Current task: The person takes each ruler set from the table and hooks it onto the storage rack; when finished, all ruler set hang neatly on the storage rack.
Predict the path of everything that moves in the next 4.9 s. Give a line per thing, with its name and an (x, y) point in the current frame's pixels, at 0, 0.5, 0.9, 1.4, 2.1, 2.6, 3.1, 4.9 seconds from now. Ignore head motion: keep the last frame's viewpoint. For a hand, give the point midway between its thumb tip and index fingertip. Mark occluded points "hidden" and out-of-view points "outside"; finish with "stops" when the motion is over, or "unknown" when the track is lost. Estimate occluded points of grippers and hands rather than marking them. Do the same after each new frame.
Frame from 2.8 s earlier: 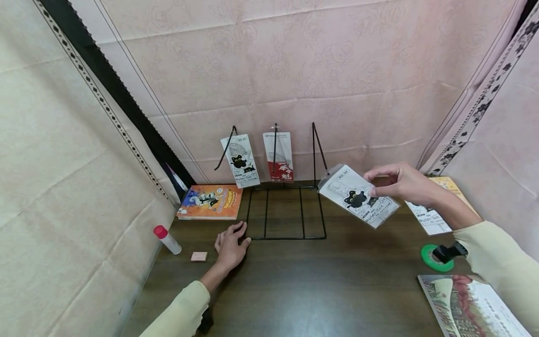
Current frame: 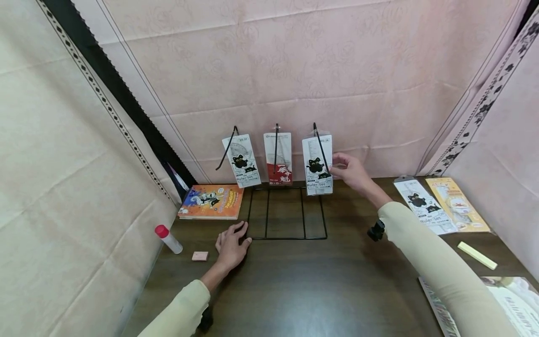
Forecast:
white ruler set with black cartoon: (424, 206) (424, 206) (424, 206) (424, 206) (424, 206) (423, 205) hidden (435, 200)
right hand: (326, 166) (327, 165) (351, 164) (386, 164) (419, 185) (427, 196) unknown

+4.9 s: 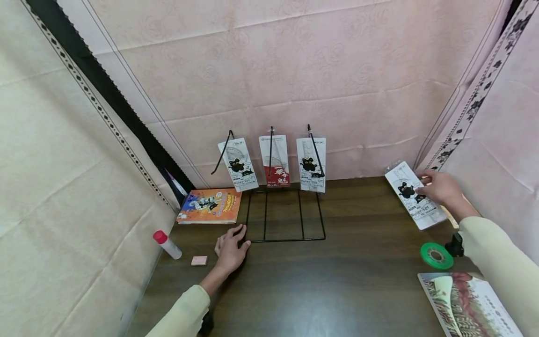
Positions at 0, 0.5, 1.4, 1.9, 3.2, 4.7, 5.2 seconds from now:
white ruler set with black cartoon: (415, 196) (402, 195) (364, 211) (339, 214) (273, 217) (239, 204) (239, 202)
right hand: (414, 182) (398, 180) (357, 197) (334, 202) (280, 209) (249, 196) (248, 194)

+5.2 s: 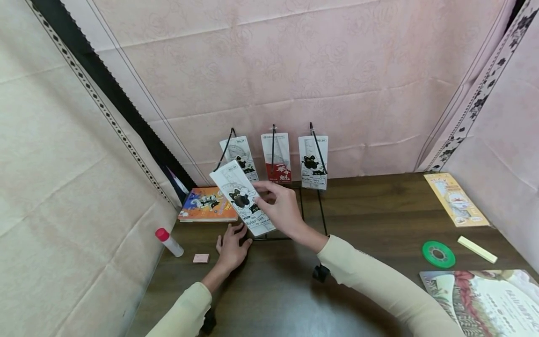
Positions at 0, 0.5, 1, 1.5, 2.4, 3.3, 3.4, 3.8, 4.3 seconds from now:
white ruler set with black cartoon: (243, 199) (248, 188) (245, 182) (243, 178) (236, 175) stops
right hand: (250, 192) (253, 180) (252, 175) (255, 178) (313, 185) (376, 177) (383, 177) (408, 171) (437, 172)

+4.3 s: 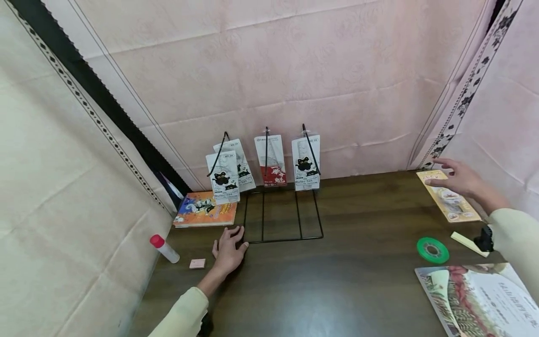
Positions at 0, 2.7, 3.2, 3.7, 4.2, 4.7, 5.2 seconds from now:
yellow ruler set: (448, 197) (442, 196) (439, 194) (431, 194) (423, 192) (408, 193) (379, 194)
right hand: (428, 169) (450, 203) (448, 198) (440, 187) (433, 185) (414, 186) (390, 187)

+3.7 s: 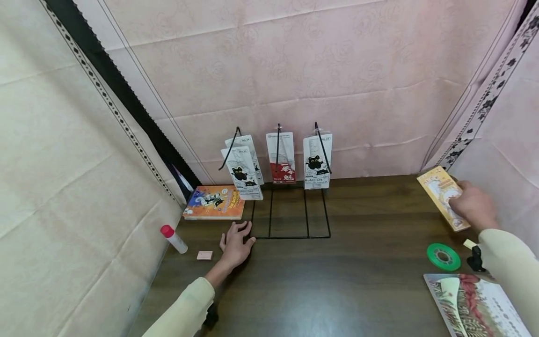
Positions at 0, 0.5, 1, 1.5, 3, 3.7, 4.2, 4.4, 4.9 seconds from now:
yellow ruler set: (446, 198) (438, 196) (422, 196) (392, 196) (315, 195) (310, 188) (310, 183) (310, 180) (304, 175)
right hand: (455, 192) (448, 190) (428, 190) (402, 190) (335, 195) (329, 189) (325, 185) (324, 182) (317, 178)

